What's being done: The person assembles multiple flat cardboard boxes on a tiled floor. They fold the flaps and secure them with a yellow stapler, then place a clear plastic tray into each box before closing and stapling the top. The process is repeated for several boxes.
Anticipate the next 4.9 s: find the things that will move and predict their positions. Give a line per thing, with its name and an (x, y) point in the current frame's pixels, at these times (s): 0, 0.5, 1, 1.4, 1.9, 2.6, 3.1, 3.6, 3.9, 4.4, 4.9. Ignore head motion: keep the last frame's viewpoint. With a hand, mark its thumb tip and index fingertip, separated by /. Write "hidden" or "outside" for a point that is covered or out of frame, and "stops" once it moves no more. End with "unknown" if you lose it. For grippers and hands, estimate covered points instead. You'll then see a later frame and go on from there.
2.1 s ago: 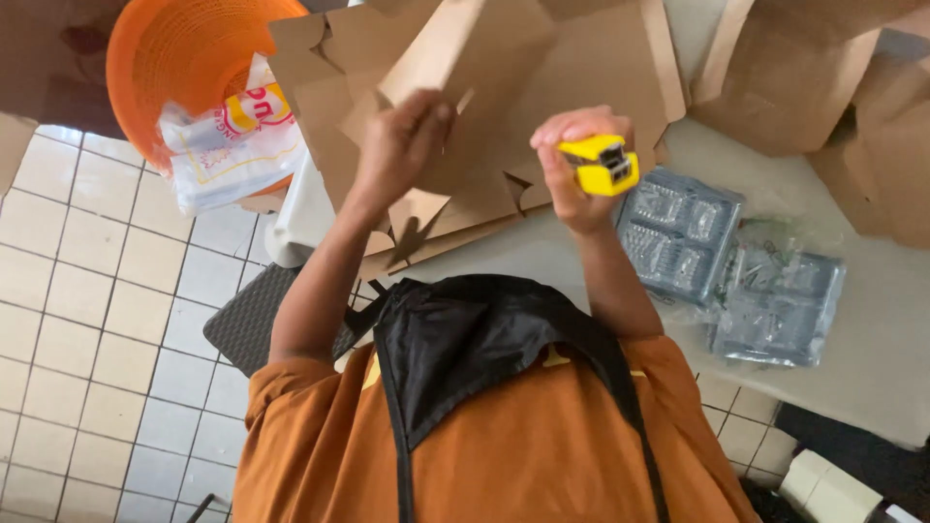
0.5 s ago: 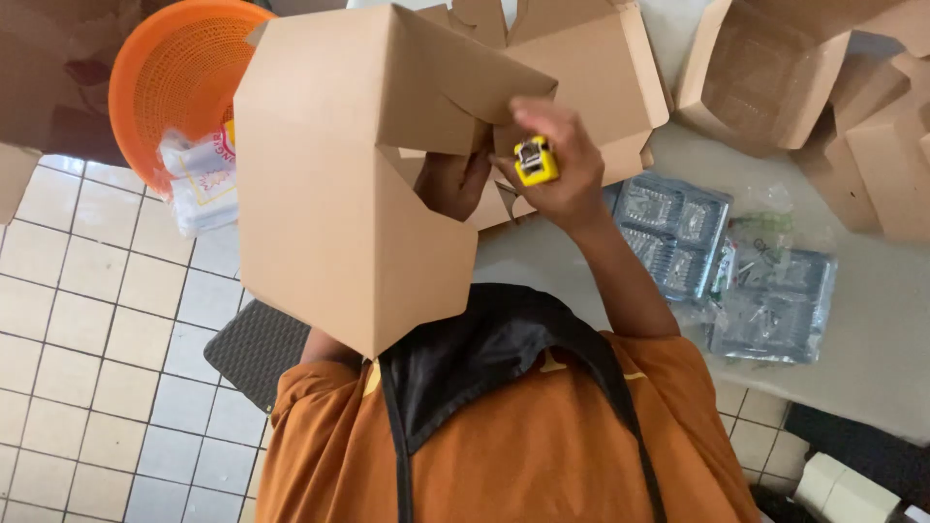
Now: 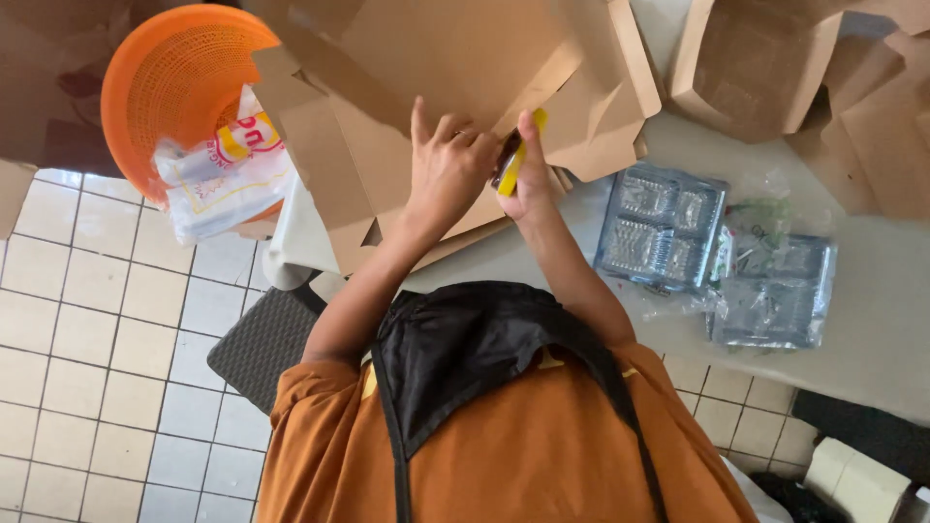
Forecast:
yellow stapler: (519, 153) (571, 96) (582, 62) (692, 87) (709, 89) (560, 81) (583, 87) (508, 136) (524, 106) (554, 45) (501, 32)
brown cardboard box: (443, 65) (480, 76) (476, 76) (506, 117) (391, 101) (444, 100) (422, 135) (398, 140) (402, 132) (398, 132) (368, 144)
left hand: (486, 146)/(485, 140) (480, 135)/(479, 133) (417, 121)/(392, 86) (430, 134)/(420, 84) (451, 175)/(464, 153) (474, 104)/(469, 61) (504, 134)/(501, 131) (490, 149)/(503, 135) (481, 135)/(499, 103) (494, 138)/(487, 129) (451, 127)/(443, 114)
right hand: (527, 119)/(506, 125) (576, 78)/(559, 67) (595, 42)/(569, 50) (774, 46)/(675, 97) (684, 85)/(704, 24) (543, 110)/(556, 58) (556, 109)/(580, 69) (524, 142)/(512, 115) (522, 125)/(513, 93) (540, 17)/(532, 28) (489, 23)/(486, 32)

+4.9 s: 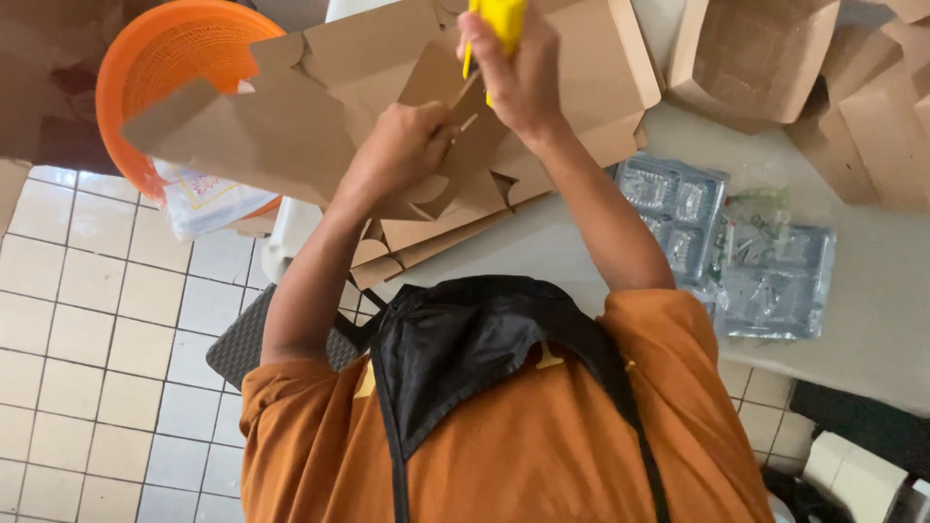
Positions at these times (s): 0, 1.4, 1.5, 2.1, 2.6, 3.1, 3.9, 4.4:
yellow stapler: (494, 29) (473, 83) (489, 56) (501, 88) (488, 121) outside (586, 270) (602, 283)
brown cardboard box: (363, 145) (356, 102) (359, 96) (381, 56) (451, 28) (467, 21) (445, 102) (444, 108)
left hand: (446, 126)/(438, 113) (427, 80)/(411, 26) (432, 94)/(429, 50) (479, 120)/(470, 80) (437, 82)/(438, 48) (447, 75)/(445, 70) (392, 132)/(383, 92) (397, 136)/(380, 98)
right hand: (482, 21)/(478, 30) (450, 77)/(462, 48) (449, 83)/(473, 16) (467, 78)/(478, 70) (489, 83)/(483, 95) outside (582, 269)/(591, 258) (611, 288)/(602, 269)

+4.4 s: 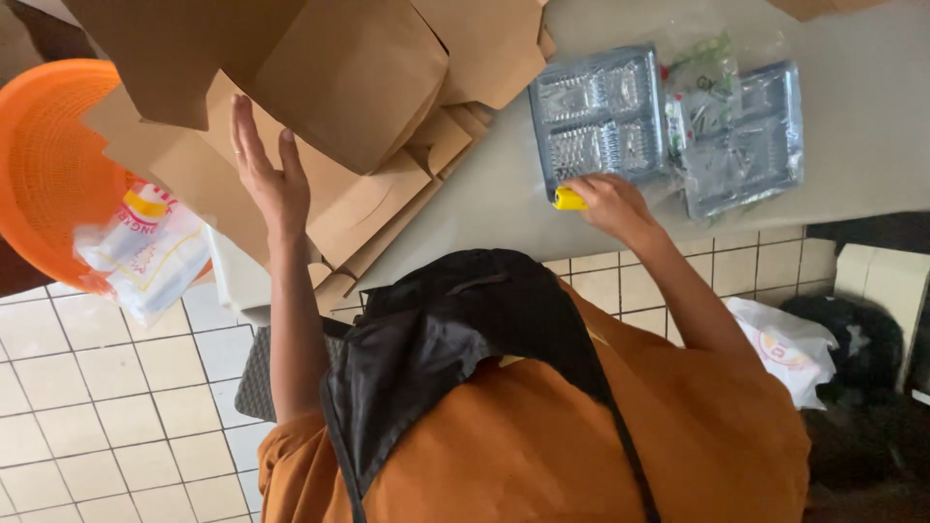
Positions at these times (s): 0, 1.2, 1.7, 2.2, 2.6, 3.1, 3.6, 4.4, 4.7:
yellow stapler: (570, 198) (737, 121) (380, 26) (374, 165) (383, 170) outside outside outside (502, 100)
brown cardboard box: (320, 80) (304, 65) (265, 46) (272, 15) outside outside outside outside outside
brown cardboard box: (334, 182) (334, 182) (334, 182) (334, 182) (334, 182) (334, 182) (334, 182) (334, 182) (297, 84)
clear plastic tray: (599, 123) (685, 53) (296, 55) (332, 37) (340, 39) outside hidden outside hidden
stack of clear plastic trays: (599, 126) (595, 146) (585, 146) stops
left hand: (283, 133)/(240, 102) (539, 215)/(539, 144) (285, 113)/(229, 81) (356, 65)/outside (369, 78)/(351, 12) (282, 104)/(273, 74) outside (434, 135)/(420, 102) (432, 176)/(399, 123)
right hand: (582, 200)/(566, 183) (720, 94)/(743, 86) (350, 39)/(353, 24) (375, 178)/(364, 143) (395, 163)/(377, 143) outside outside outside (491, 122)/(496, 79)

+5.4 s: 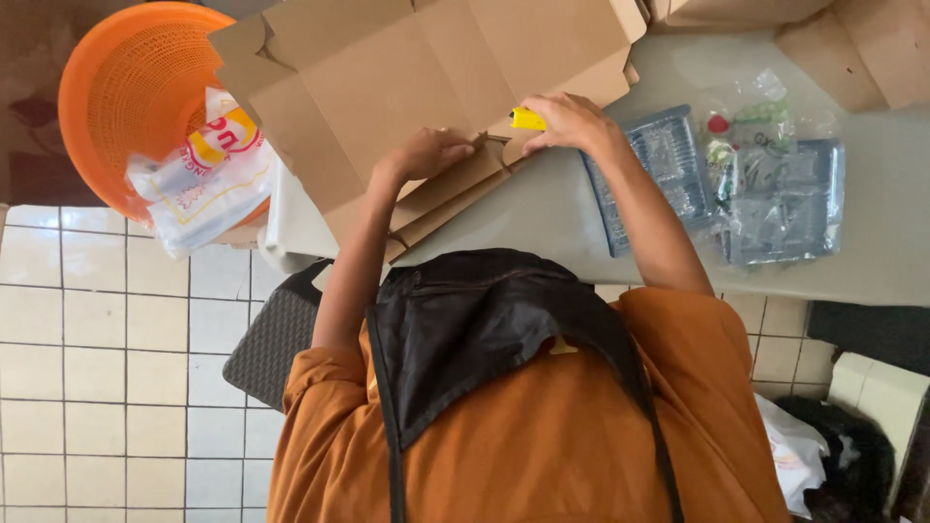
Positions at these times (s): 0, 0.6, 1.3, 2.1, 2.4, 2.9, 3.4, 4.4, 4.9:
yellow stapler: (527, 119) (526, 123) (522, 123) (468, 164) (473, 151) (516, 128) (460, 108) (509, 136) (515, 197)
brown cardboard box: (429, 87) (429, 76) (440, 68) (420, 80) (410, 81) (415, 78) (402, 96) (385, 124) (306, 118)
left hand: (470, 154)/(472, 149) (435, 155)/(430, 152) (422, 150)/(422, 152) (421, 174)/(431, 162) (432, 169)/(441, 161) (424, 173)/(430, 143) (433, 179)/(454, 150) (431, 150)/(434, 144) (362, 115)/(344, 87)
right hand: (526, 153)/(524, 111) (519, 152)/(519, 114) (515, 129)/(517, 108) (482, 155)/(463, 139) (484, 150)/(464, 129) (483, 150)/(483, 128) (452, 115)/(449, 90) (458, 153)/(482, 109) (487, 156)/(498, 155)

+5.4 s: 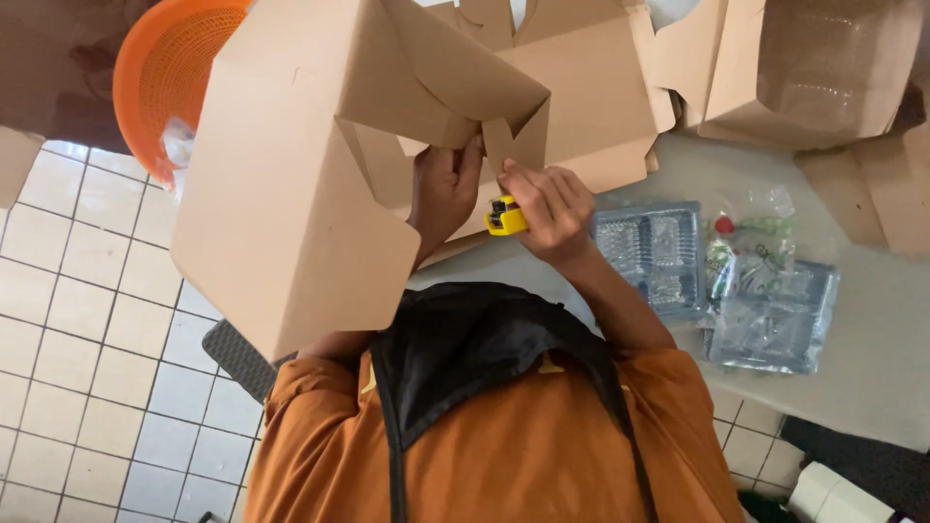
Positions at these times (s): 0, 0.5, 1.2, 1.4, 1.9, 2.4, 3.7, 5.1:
yellow stapler: (506, 216) (543, 153) (578, 147) (550, 96) (629, 86) (701, 111) (577, 126) (515, 141)
brown cardboard box: (341, 160) (362, 153) (485, 78) (482, 76) (494, 98) (544, 101) (450, 93) (429, 108)
left hand: (477, 142)/(481, 123) (493, 194)/(494, 157) (481, 143)/(477, 140) (492, 151)/(489, 147) (386, 142)/(325, 92) (480, 176)/(353, 51) (486, 177)/(493, 174) (493, 138)/(501, 137)
right hand: (506, 186)/(511, 173) (495, 183)/(550, 91) (601, 122)/(565, 117) (557, 69)/(536, 73) (660, 53)/(612, 68) (773, 75)/(679, 121) (552, 151)/(557, 80) (530, 140)/(518, 122)

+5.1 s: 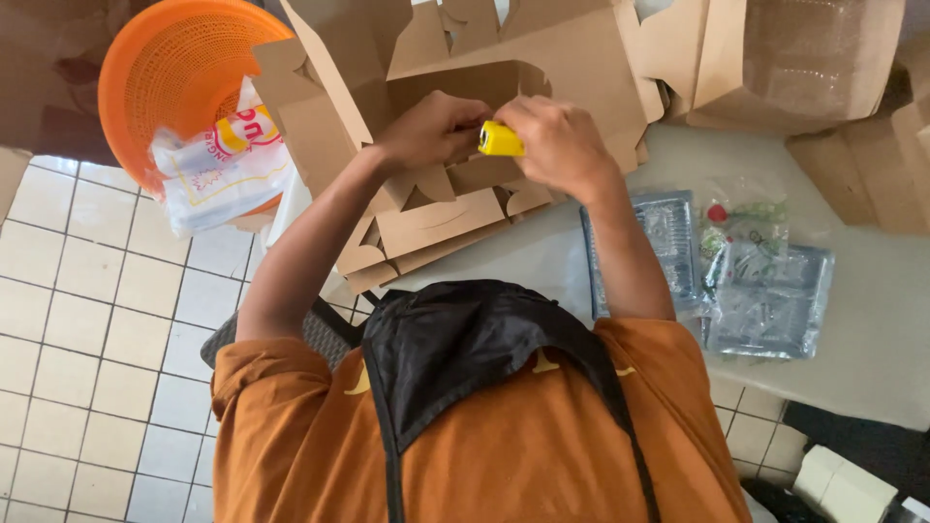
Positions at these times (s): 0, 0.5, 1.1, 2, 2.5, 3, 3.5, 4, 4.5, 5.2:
yellow stapler: (500, 139) (601, 65) (521, 53) (464, 145) (521, 96) (537, 76) (507, 136) (543, 52) (579, 100) (601, 264)
brown cardboard box: (414, 109) (402, 103) (396, 100) (406, 90) (402, 88) (389, 82) (468, 40) (484, 37) (480, 79) (427, 123)
left hand: (478, 137)/(487, 136) (478, 148)/(483, 131) (468, 139)/(465, 131) (420, 52)/outside (466, 102)/(471, 70) (542, 231)/(562, 184) (482, 123)/(477, 119) (478, 106)/(479, 107) (426, 163)/(448, 146) (392, 153)/(380, 123)
right hand: (515, 138)/(502, 120) (626, 27)/(588, 42) (502, 37)/(499, 38) (459, 97)/(464, 98) (484, 87)/(508, 54) (492, 61)/(516, 32) (506, 99)/(502, 105) (546, 34)/(537, 38) (552, 85)/(562, 83) (581, 270)/(602, 257)

